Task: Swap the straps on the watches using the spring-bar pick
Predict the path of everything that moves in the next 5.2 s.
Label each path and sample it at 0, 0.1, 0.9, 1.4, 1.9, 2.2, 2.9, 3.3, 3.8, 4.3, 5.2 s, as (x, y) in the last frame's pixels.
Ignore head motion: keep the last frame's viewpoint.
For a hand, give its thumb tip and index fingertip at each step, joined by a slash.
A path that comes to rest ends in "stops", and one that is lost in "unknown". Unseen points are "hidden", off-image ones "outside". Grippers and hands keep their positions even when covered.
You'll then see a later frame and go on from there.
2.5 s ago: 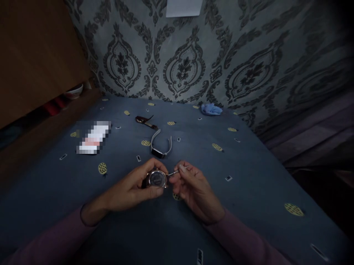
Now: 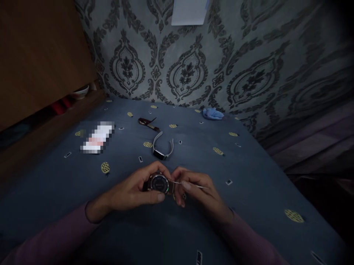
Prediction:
round metal watch with brown strap: (159, 184) (160, 184) (160, 185) (160, 185) (160, 185) (160, 185) (160, 186) (161, 188) (160, 185) (154, 179) (155, 180)
left hand: (168, 199)/(168, 183) (168, 200)/(169, 183) (168, 201)/(168, 183) (168, 200)/(169, 184) (168, 200)/(169, 184) (168, 200)/(169, 184) (168, 200)/(169, 185) (169, 202)/(170, 187) (169, 201)/(168, 184) (168, 182)/(165, 182) (168, 191)/(160, 174)
right hand: (181, 181)/(182, 201) (181, 182)/(182, 200) (181, 184)/(182, 201) (181, 183)/(181, 202) (181, 182)/(181, 201) (181, 183)/(181, 201) (182, 182)/(181, 202) (177, 185)/(180, 205) (181, 182)/(182, 200) (170, 183)/(177, 199) (181, 172)/(173, 193)

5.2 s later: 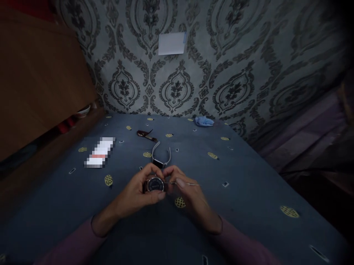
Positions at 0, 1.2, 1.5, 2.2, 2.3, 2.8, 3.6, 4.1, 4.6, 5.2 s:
thin metal spring-bar pick: (183, 184) (182, 180) (182, 180) (182, 180) (182, 180) (182, 181) (179, 183) stops
left hand: (167, 194)/(159, 180) (166, 194)/(161, 182) (166, 194)/(161, 181) (166, 193)/(161, 182) (166, 193)/(161, 182) (165, 193)/(161, 184) (167, 191)/(164, 186) (167, 185)/(164, 184) stops
right hand: (176, 176)/(171, 196) (175, 174)/(168, 188) (175, 174)/(169, 189) (176, 175)/(169, 190) (175, 175)/(170, 191) (174, 176)/(171, 195) (172, 177)/(174, 195) (171, 175)/(175, 193) (170, 176)/(176, 194) (169, 178)/(172, 195)

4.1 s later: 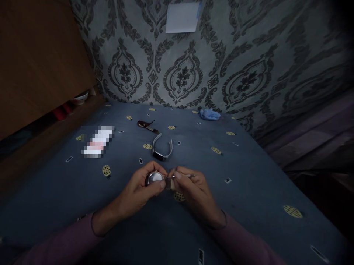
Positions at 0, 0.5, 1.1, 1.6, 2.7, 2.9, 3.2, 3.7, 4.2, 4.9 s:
round metal watch with brown strap: (157, 178) (156, 178) (155, 178) (155, 177) (156, 182) (158, 184) stops
thin metal spring-bar pick: (180, 176) (179, 175) (179, 178) (179, 177) (182, 180) (182, 178) (185, 176) (183, 181) (187, 177) (191, 182)
left hand: (167, 180)/(165, 179) (165, 181)/(163, 180) (167, 180)/(163, 178) (168, 178)/(162, 178) (170, 191)/(161, 189) (170, 188)/(163, 189) (170, 190)/(163, 191) (170, 186)/(164, 189) (170, 186)/(164, 190) (172, 188)/(167, 189)

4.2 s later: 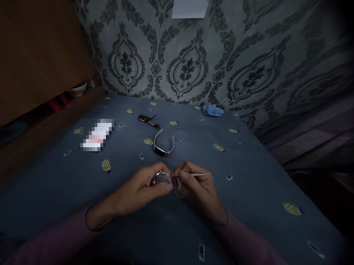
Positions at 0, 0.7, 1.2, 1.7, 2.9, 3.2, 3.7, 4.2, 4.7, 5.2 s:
thin metal spring-bar pick: (192, 174) (195, 179) (195, 179) (193, 180) (193, 180) (194, 181) (190, 178) (190, 183) (189, 181) (190, 178)
right hand: (178, 170)/(182, 187) (179, 172)/(183, 190) (180, 172)/(183, 190) (178, 173)/(183, 191) (176, 176)/(180, 193) (175, 176)/(178, 193) (174, 173)/(178, 192) (173, 176)/(181, 196) (173, 174)/(180, 195) (173, 172)/(178, 183)

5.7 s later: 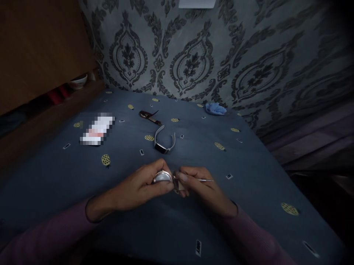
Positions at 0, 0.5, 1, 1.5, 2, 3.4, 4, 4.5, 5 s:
round metal watch with brown strap: (163, 177) (163, 178) (162, 177) (156, 173) (157, 176) (160, 192) (160, 193) (160, 184) (159, 187)
thin metal spring-bar pick: (195, 179) (197, 186) (194, 181) (188, 184) (188, 183) hidden hidden hidden hidden
left hand: (174, 184)/(166, 184) (178, 184)/(168, 185) (174, 183)/(171, 183) (173, 178)/(171, 183) (169, 181)/(167, 187) (169, 175)/(170, 179) (169, 175)/(169, 179) (170, 192)/(168, 188) (168, 200)/(169, 191)
right hand: (176, 172)/(184, 193) (178, 178)/(186, 201) (177, 175)/(184, 188) (172, 177)/(163, 151) (176, 179)/(171, 193) (172, 192)/(181, 212) (171, 191)/(178, 212) (177, 189)/(174, 202) (177, 190)/(177, 205)

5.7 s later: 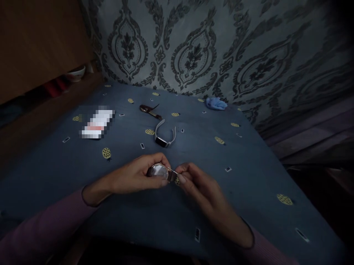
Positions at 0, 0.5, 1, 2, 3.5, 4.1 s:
thin metal spring-bar pick: (178, 174) (180, 172) (185, 175) (174, 166) (176, 172) (174, 171)
left hand: (169, 183)/(168, 176) (171, 181)/(170, 175) (175, 180)/(173, 176) (169, 176)/(163, 172) (165, 176)/(163, 172) (164, 176)/(162, 172)
right hand: (178, 174)/(175, 180) (181, 171)/(181, 186) (185, 174)/(182, 184) (175, 167)/(177, 179) (178, 173)/(178, 184) (176, 172)/(178, 184)

